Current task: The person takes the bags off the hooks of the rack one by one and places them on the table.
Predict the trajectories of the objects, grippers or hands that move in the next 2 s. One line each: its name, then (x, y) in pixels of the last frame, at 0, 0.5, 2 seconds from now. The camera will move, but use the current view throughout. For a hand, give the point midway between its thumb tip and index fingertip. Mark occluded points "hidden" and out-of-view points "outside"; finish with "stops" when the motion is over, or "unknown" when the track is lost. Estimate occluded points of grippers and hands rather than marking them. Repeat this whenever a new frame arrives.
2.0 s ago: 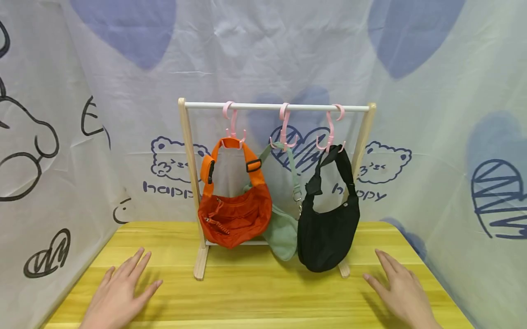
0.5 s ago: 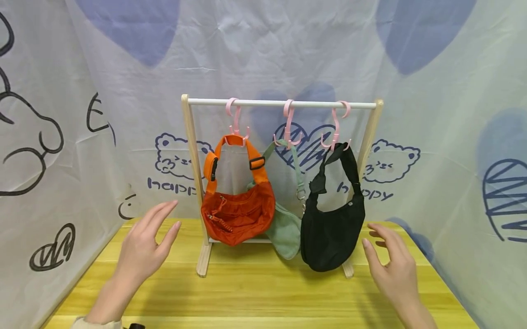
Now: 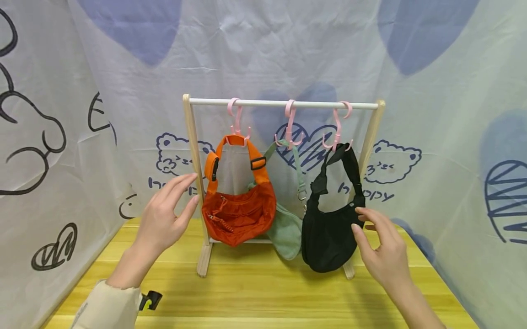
left hand: (200, 185) (212, 163) (235, 106)
right hand: (348, 215) (331, 201) (269, 163)

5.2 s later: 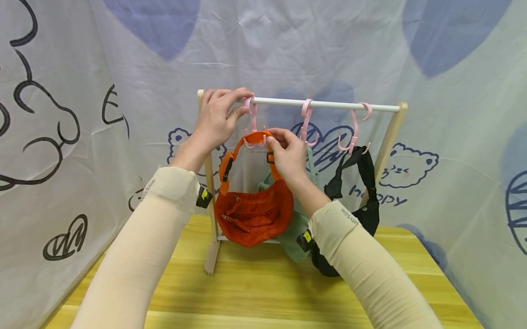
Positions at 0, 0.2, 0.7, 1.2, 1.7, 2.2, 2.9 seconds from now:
orange waist bag: (254, 213) (255, 213) (256, 213) (259, 211) (261, 209) (264, 205) (263, 205)
right hand: (265, 135) (266, 134) (268, 131) (268, 128) (269, 126) stops

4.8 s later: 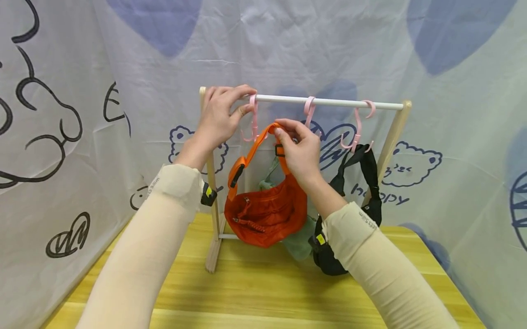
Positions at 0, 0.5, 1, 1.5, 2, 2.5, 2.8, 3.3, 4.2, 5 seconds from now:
orange waist bag: (266, 212) (268, 216) (271, 221) (270, 223) (267, 221) (259, 223) (256, 228) (249, 232) (239, 235) (228, 233)
left hand: (254, 103) (252, 100) (235, 124) (227, 161) (229, 187) (230, 199) (227, 201) (215, 200) (192, 195) (181, 191)
right hand: (273, 127) (276, 132) (283, 135) (288, 135) (287, 135) (280, 136) (276, 139) (274, 152) (272, 188) (258, 206)

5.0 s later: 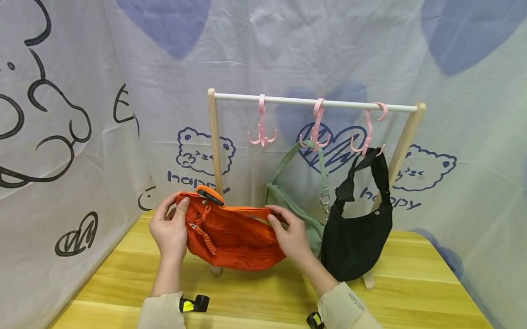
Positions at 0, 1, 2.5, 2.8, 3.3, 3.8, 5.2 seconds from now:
orange waist bag: (234, 236) (233, 231) (208, 250) (195, 255) (176, 262) (169, 272) (170, 274)
left hand: (187, 192) (177, 193) (156, 207) (147, 211) (133, 221) (130, 232) (133, 234)
right hand: (265, 209) (275, 228) (256, 237) (244, 240) (229, 243) (223, 250) (225, 251)

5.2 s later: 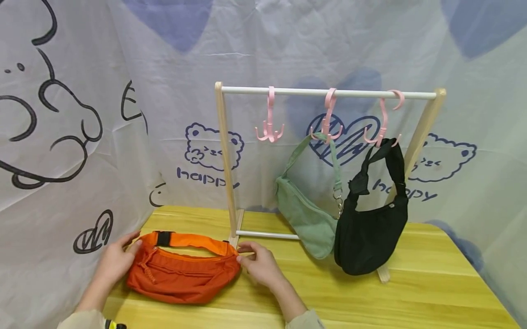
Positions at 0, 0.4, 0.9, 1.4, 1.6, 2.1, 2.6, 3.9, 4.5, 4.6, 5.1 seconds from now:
left hand: (145, 231) (149, 226) (164, 214) (180, 202) (187, 197) (218, 182) (258, 171) (305, 139) (309, 143) stops
right hand: (237, 247) (242, 241) (251, 226) (274, 210) (287, 201) (317, 172) (329, 127) (326, 101) stops

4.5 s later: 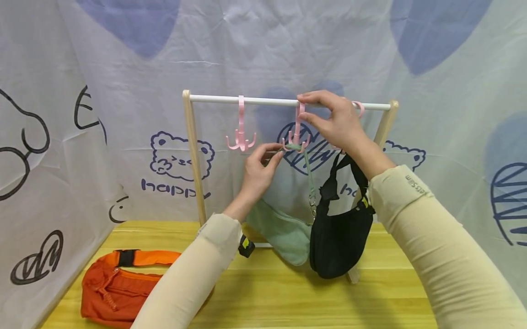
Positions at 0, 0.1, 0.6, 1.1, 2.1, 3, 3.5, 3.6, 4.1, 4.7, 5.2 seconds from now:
sage green shoulder bag: (279, 228) (279, 228) (275, 230) (274, 230) (273, 227) (273, 222) stops
left hand: (280, 150) (279, 151) (279, 150) (277, 148) (278, 141) (279, 136) (279, 134) (279, 134) (279, 131) (281, 129) (283, 127)

